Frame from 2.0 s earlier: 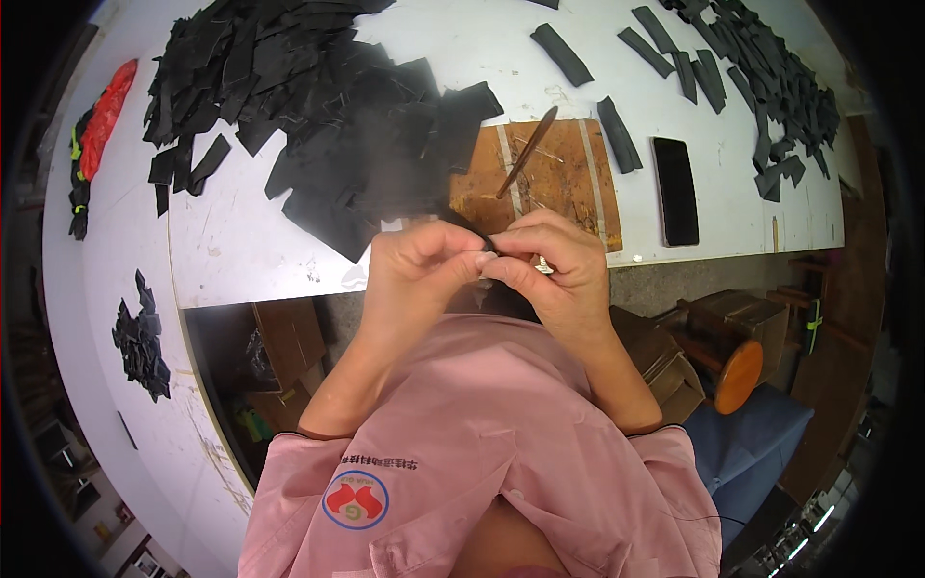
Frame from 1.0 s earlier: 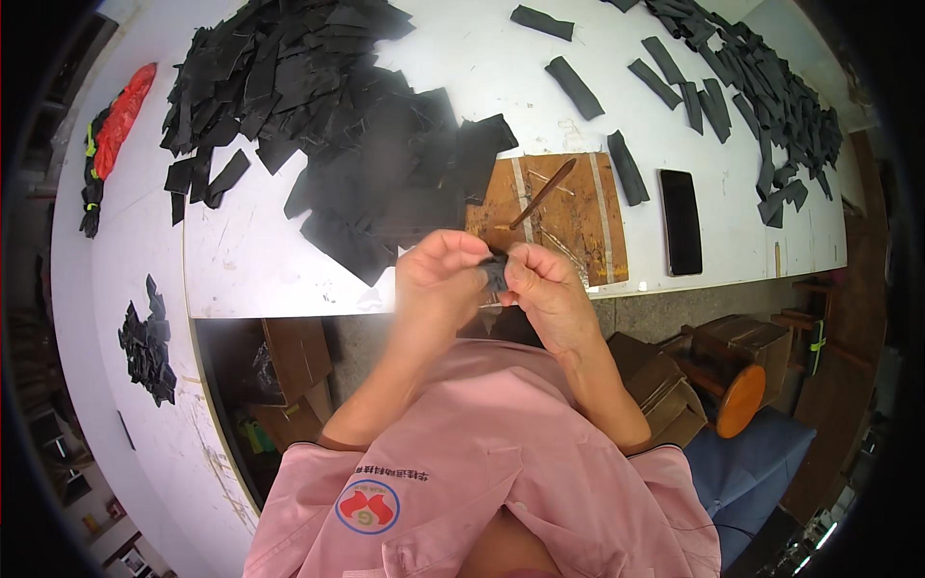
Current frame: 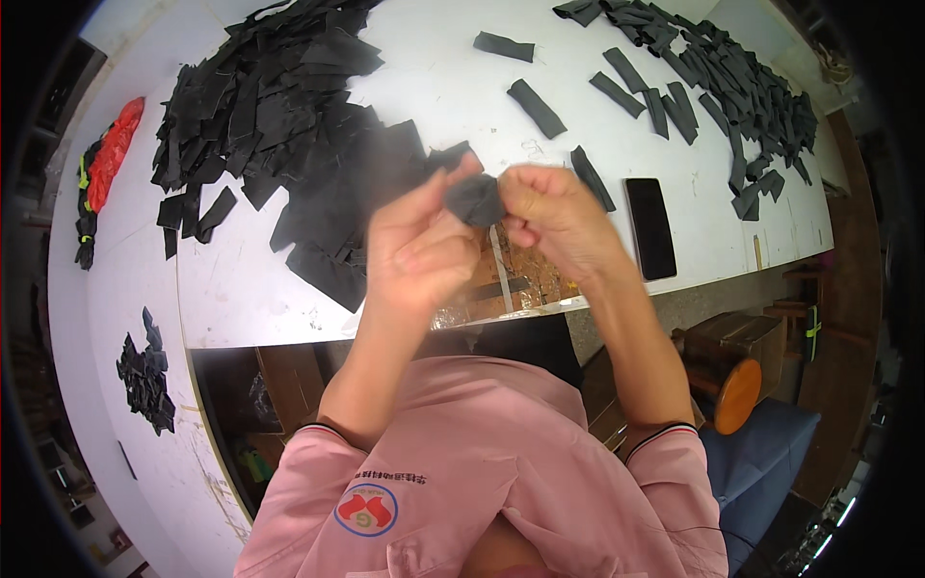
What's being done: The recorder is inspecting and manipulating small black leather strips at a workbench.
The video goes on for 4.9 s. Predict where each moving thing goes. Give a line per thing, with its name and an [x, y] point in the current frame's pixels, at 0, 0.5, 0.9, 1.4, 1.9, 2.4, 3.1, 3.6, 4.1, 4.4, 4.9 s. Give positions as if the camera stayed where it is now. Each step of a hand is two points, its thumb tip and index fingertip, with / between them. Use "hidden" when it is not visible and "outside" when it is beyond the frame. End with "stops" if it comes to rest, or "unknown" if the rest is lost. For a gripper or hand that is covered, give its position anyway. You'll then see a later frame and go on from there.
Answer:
black leather strip: [474, 201] [492, 211] [488, 204] [504, 221] [466, 219] [596, 83] stops
black leather strip: hidden hidden hidden hidden hidden hidden [446, 327] [471, 326] [489, 260] [458, 279] [460, 268]
left hand: [435, 178]/[470, 160] [474, 209]/[479, 181] [510, 210]/[512, 191] [492, 206]/[497, 177] [436, 177]/[448, 170] [438, 153]/[430, 152] [397, 301]/[395, 285] [435, 279]/[452, 276] [459, 301]/[456, 292] [446, 279]/[441, 272] [444, 276]/[442, 259]
right hand: [504, 182]/[505, 211] [493, 215]/[508, 210] [490, 237]/[507, 229] [489, 240]/[510, 234] [479, 243]/[510, 243] [553, 212]/[533, 232] [461, 327]/[460, 275] [476, 317]/[487, 315] [476, 304]/[489, 276] [471, 280]/[473, 271] [474, 275]/[472, 290]

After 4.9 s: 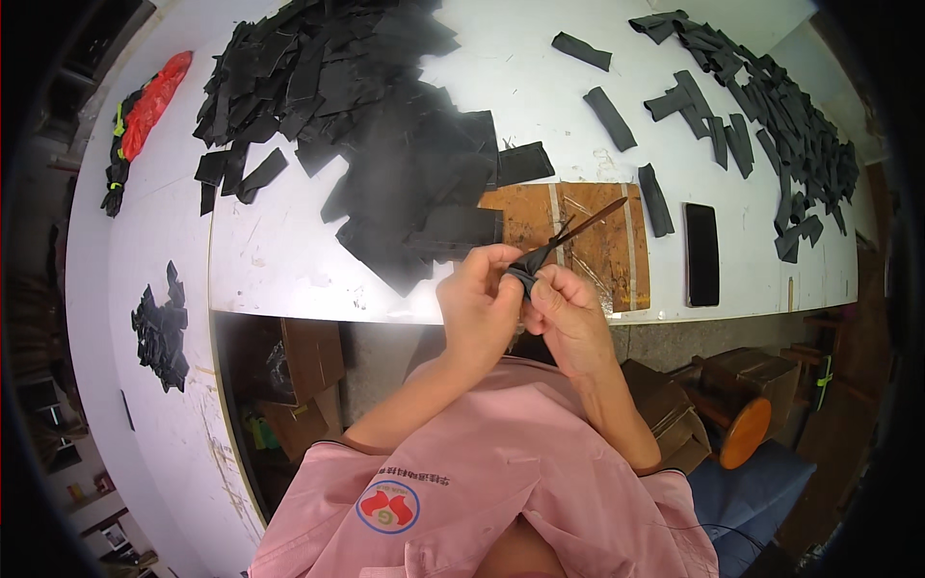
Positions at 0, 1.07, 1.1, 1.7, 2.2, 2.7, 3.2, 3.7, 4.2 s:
black leather strip: [529, 267] [600, 210] [600, 214] [604, 193] [626, 214] [646, 213] [647, 218] [631, 193] [592, 178]
left hand: [510, 273]/[511, 255] [533, 193]/[575, 176] [535, 203]/[573, 186] [557, 216]/[560, 202] [611, 241]/[610, 223] [614, 232]/[617, 219] [613, 225]/[610, 216] [534, 179]/[551, 178] [525, 151]/[529, 147]
right hand: [543, 277]/[539, 291] [595, 195]/[588, 219] [590, 200]/[586, 224] [571, 241]/[603, 236] [571, 241]/[574, 237] [566, 245]/[569, 233] [566, 241]/[566, 228] [559, 247]/[583, 246] [571, 234]/[586, 243]

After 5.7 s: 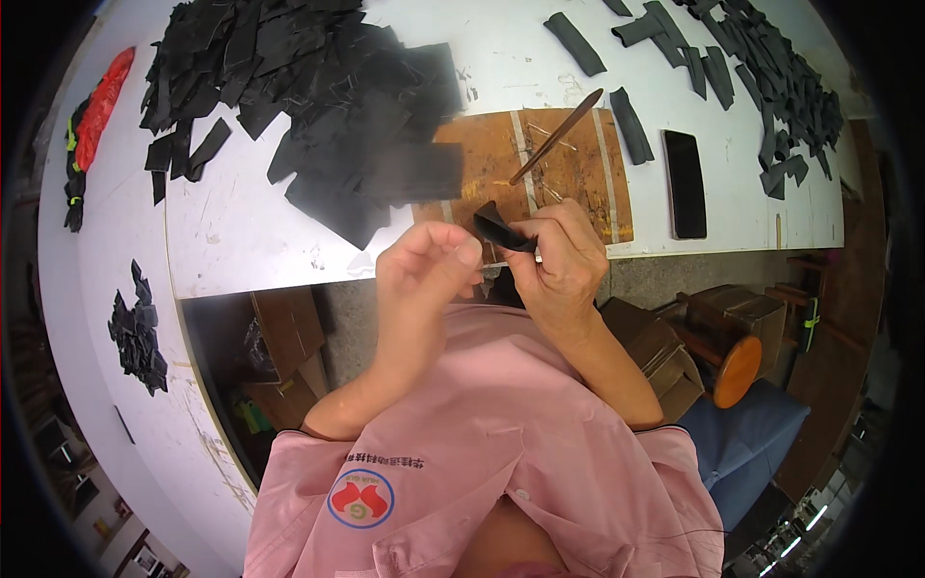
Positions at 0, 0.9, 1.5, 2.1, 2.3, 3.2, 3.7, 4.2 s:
black leather strip: [502, 231] [479, 222] [487, 200] [554, 181] [587, 169] [528, 152] [528, 136] [563, 148]
left hand: [464, 244]/[472, 249] [459, 226]/[454, 213] [464, 244]/[462, 213] [546, 181]/[531, 152] [536, 121]/[589, 59] [510, 135]/[520, 99] [541, 152]/[533, 133] [581, 165]/[572, 154]
right hand: [515, 245]/[523, 232] [498, 226]/[497, 212] [493, 224]/[492, 241] [579, 171]/[587, 179] [627, 100]/[617, 133] [542, 125]/[538, 146] [530, 165]/[561, 162] [534, 170]/[541, 163]

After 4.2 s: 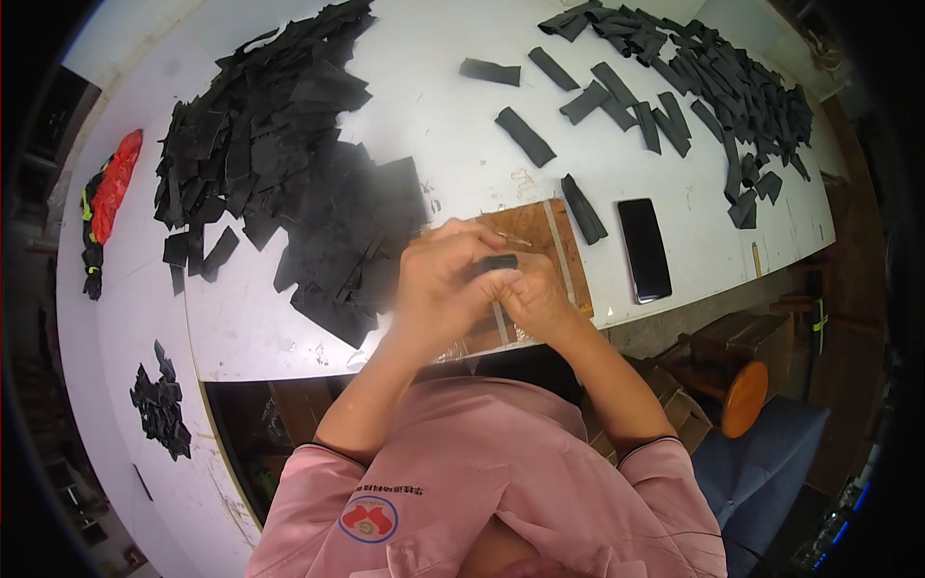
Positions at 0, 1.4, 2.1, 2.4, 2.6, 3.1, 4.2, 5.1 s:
black leather strip: hidden hidden [439, 275] [435, 284] [421, 299] [417, 289] [495, 300] [470, 255]
left hand: [507, 280]/[499, 271] [386, 249]/[378, 247] [382, 347]/[386, 324] [385, 336]/[385, 331] [391, 336]/[388, 336] [396, 331]/[391, 320] [449, 309]/[464, 266] [439, 262]/[458, 236]
right hand: [477, 284]/[486, 272] [468, 325]/[471, 329] [402, 295]/[401, 284] [403, 309]/[402, 294] [432, 339]/[446, 326] [426, 323]/[425, 320] [499, 281]/[502, 292] [479, 250]/[483, 269]

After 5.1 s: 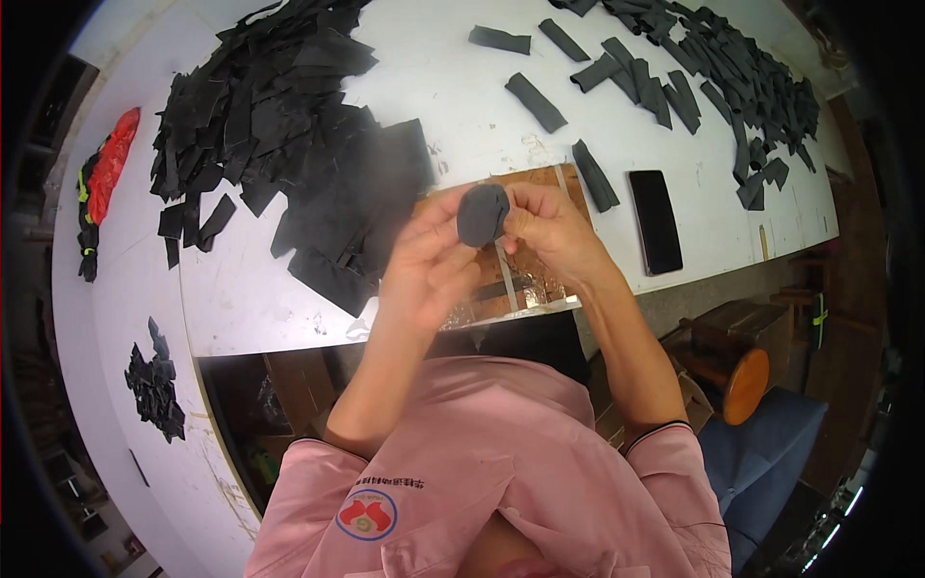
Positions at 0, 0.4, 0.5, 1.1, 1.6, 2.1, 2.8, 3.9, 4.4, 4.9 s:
black leather strip: [481, 215] [484, 218] [490, 216] [515, 207] [465, 206] [593, 81] stops
black leather strip: hidden hidden hidden hidden hidden hidden [468, 276] [449, 246] [462, 262] [493, 278]
left hand: [451, 215]/[471, 189] [467, 218]/[463, 173] [476, 218]/[473, 168] [528, 221]/[521, 212] [437, 190]/[464, 183] [396, 238]/[390, 221] [412, 288]/[421, 277] [441, 300]/[433, 271] [440, 288]/[437, 256] [445, 303]/[445, 265]
right hand: [492, 206]/[495, 227] [488, 203]/[490, 225] [496, 200]/[499, 216] [493, 236]/[499, 226] [487, 243]/[504, 227] [543, 205]/[535, 216] [495, 292]/[483, 276] [467, 286]/[470, 280] [469, 278]/[477, 291] [486, 297]/[483, 278]

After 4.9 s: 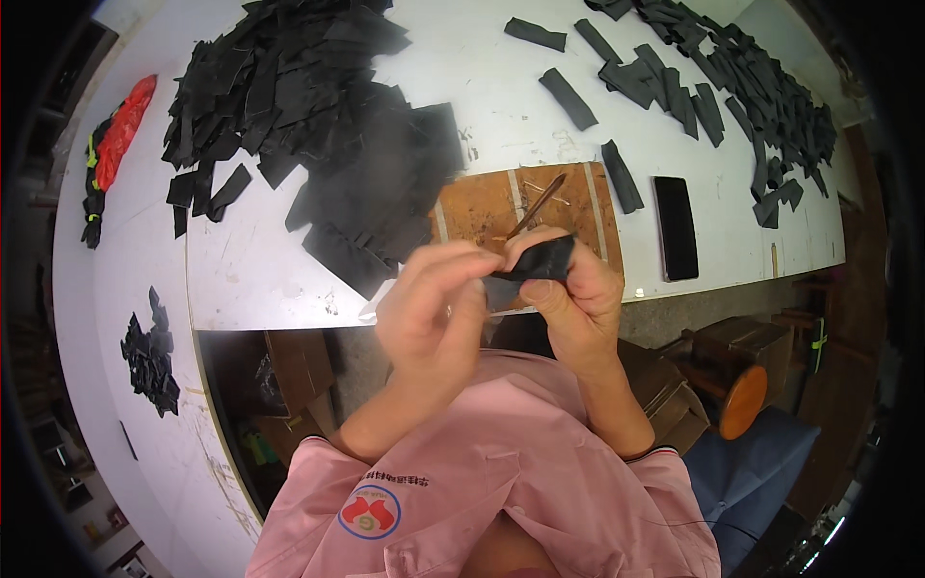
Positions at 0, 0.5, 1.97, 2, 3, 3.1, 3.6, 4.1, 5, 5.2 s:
black leather strip: [532, 269] [519, 288] [541, 211] [548, 213] [545, 204] [550, 212] [557, 216] [551, 212] [525, 200] [529, 204]
left hand: [478, 291]/[484, 251] [495, 282]/[494, 233] [508, 213]/[505, 176] [516, 211]/[518, 179] [568, 226]/[570, 215] [566, 230]/[573, 216] [566, 203]/[568, 189] [548, 194]/[551, 180] [521, 173]/[535, 150] [527, 172]/[539, 167]
right hand: [525, 287]/[522, 268] [541, 253]/[546, 258] [536, 200]/[532, 211] [540, 197]/[537, 203] [523, 228]/[525, 219] [529, 227]/[530, 217] [528, 227]/[531, 210] [522, 225]/[533, 223] [515, 241]/[545, 240] [527, 245]/[555, 242]

